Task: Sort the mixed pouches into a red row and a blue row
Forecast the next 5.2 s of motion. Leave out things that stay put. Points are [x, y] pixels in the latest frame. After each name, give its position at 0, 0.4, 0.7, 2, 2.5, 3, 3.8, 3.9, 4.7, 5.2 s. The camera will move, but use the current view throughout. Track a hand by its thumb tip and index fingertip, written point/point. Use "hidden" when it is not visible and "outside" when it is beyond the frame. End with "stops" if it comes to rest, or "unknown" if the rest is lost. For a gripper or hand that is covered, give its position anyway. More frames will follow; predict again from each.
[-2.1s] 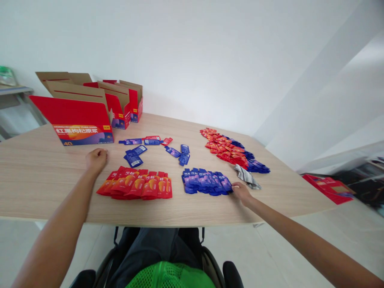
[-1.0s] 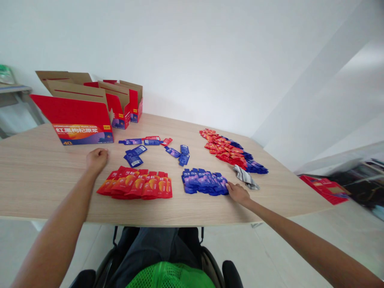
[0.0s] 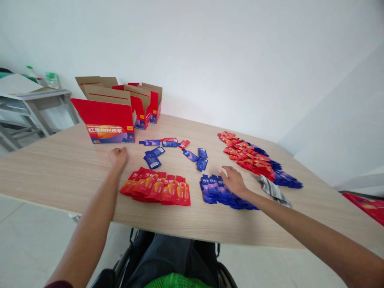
blue pouch: [202, 164] [199, 164] [198, 161] [190, 161] [198, 161] [250, 186] [245, 193] [244, 193] hidden hidden
left hand: [124, 147]/[126, 153] [126, 146]/[126, 150] [128, 146]/[128, 151] [130, 148]/[130, 152] [131, 147]/[130, 152] [130, 149]/[128, 152] [130, 149]/[129, 152] [130, 150]/[129, 152] [136, 152]/[136, 154] [150, 159]/[154, 153]
right hand: [220, 171]/[221, 167] [193, 172]/[200, 163] [198, 169]/[198, 168] [192, 160]/[193, 157] [199, 158]/[202, 159] [246, 179]/[248, 185] [243, 190]/[246, 190] [243, 190]/[246, 191] [193, 168]/[193, 160] [183, 164]/[185, 164]

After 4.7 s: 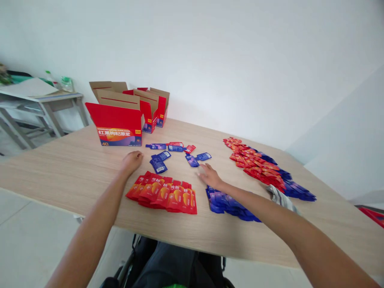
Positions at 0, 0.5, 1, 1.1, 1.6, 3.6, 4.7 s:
blue pouch: [192, 161] [192, 162] [196, 167] [198, 167] [238, 182] [238, 185] [244, 197]
left hand: [144, 155]/[143, 157] [157, 163]/[161, 156] [156, 164]/[158, 159] [156, 164]/[158, 158] [153, 165]/[155, 159] [152, 159]/[149, 160] [151, 160]/[151, 160]
right hand: [200, 174]/[200, 165] [190, 169]/[191, 168] [195, 171]/[199, 171] [197, 167]/[201, 172] [238, 180]/[239, 185] [231, 184]/[235, 181] [246, 189]/[245, 190]

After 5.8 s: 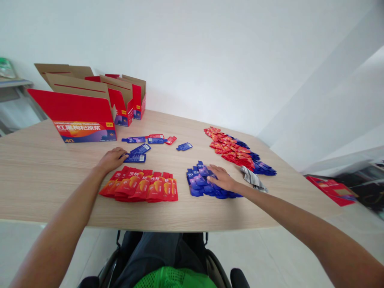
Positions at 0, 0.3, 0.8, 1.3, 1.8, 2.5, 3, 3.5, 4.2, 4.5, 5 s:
blue pouch: [205, 172] [204, 172] [207, 179] [206, 177] [206, 177] [204, 172] [202, 169] [203, 170] [190, 195] [191, 198] [191, 199]
left hand: [128, 156]/[128, 156] [128, 156]/[128, 155] [128, 156]/[128, 155] [128, 156]/[128, 155] [128, 156]/[128, 155] [128, 155]/[128, 155] [126, 153]/[127, 153] [101, 157]/[109, 152] [186, 226]/[181, 218] [195, 211]/[185, 216] [195, 211]/[187, 219]
right hand: [208, 178]/[206, 168] [202, 194]/[199, 170] [204, 197]/[201, 177] [204, 198]/[201, 178] [204, 200]/[202, 178] [202, 171]/[201, 167] [196, 168]/[203, 165] [203, 161]/[203, 166] [187, 195]/[189, 187] [189, 200]/[190, 197] [189, 201]/[190, 205]

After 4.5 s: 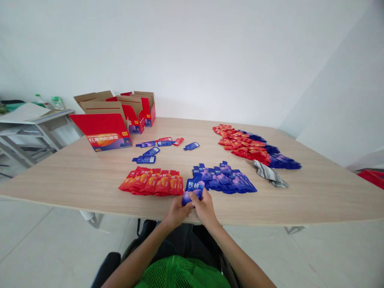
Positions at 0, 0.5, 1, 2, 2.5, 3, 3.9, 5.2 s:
blue pouch: [226, 170] [226, 170] [226, 170] [223, 164] [208, 186] [190, 189] hidden hidden
left hand: [196, 202]/[189, 208] [195, 201]/[190, 210] [191, 197]/[190, 207] [192, 196]/[189, 207] [193, 195]/[191, 191] stops
right hand: [189, 192]/[192, 190] [189, 192]/[193, 198] [195, 186]/[193, 198] [219, 166]/[226, 165] [206, 176]/[208, 186] [196, 188]/[194, 196] [214, 189]/[219, 179] [200, 189]/[200, 180]

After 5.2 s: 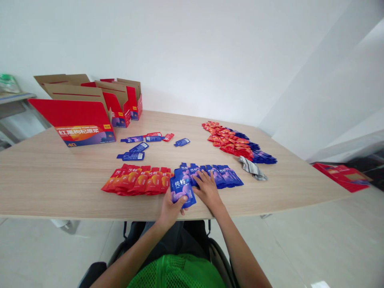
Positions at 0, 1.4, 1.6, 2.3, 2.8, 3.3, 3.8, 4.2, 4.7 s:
blue pouch: [182, 190] [190, 191] [191, 189] [188, 173] stops
blue pouch: [209, 174] [211, 174] [211, 173] [227, 170] [225, 176] stops
left hand: [188, 195]/[181, 190] [193, 192]/[189, 194] [195, 190]/[190, 192] [205, 189]/[201, 171] [202, 189]/[203, 179] [201, 190]/[202, 180] [199, 189]/[197, 177] [197, 189]/[198, 179] [202, 192]/[198, 176]
right hand: [192, 186]/[192, 177] [210, 171]/[210, 172] [210, 170]/[210, 173] [233, 169]/[230, 170] [231, 174]/[228, 172] [231, 175]/[231, 174] [213, 176]/[213, 171] [214, 175]/[213, 172] [224, 169]/[218, 170]

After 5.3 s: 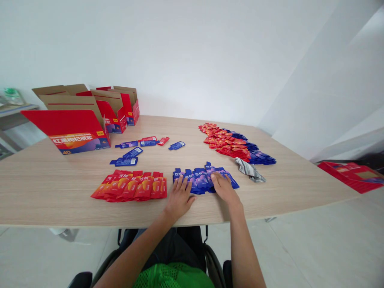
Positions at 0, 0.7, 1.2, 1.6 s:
left hand: [194, 196]/[192, 182] [197, 198]/[195, 185] [168, 228]/[171, 206] [119, 173]/[123, 171]
right hand: [212, 176]/[208, 176] [218, 178]/[218, 184] [217, 180]/[216, 181] [214, 187]/[215, 182]

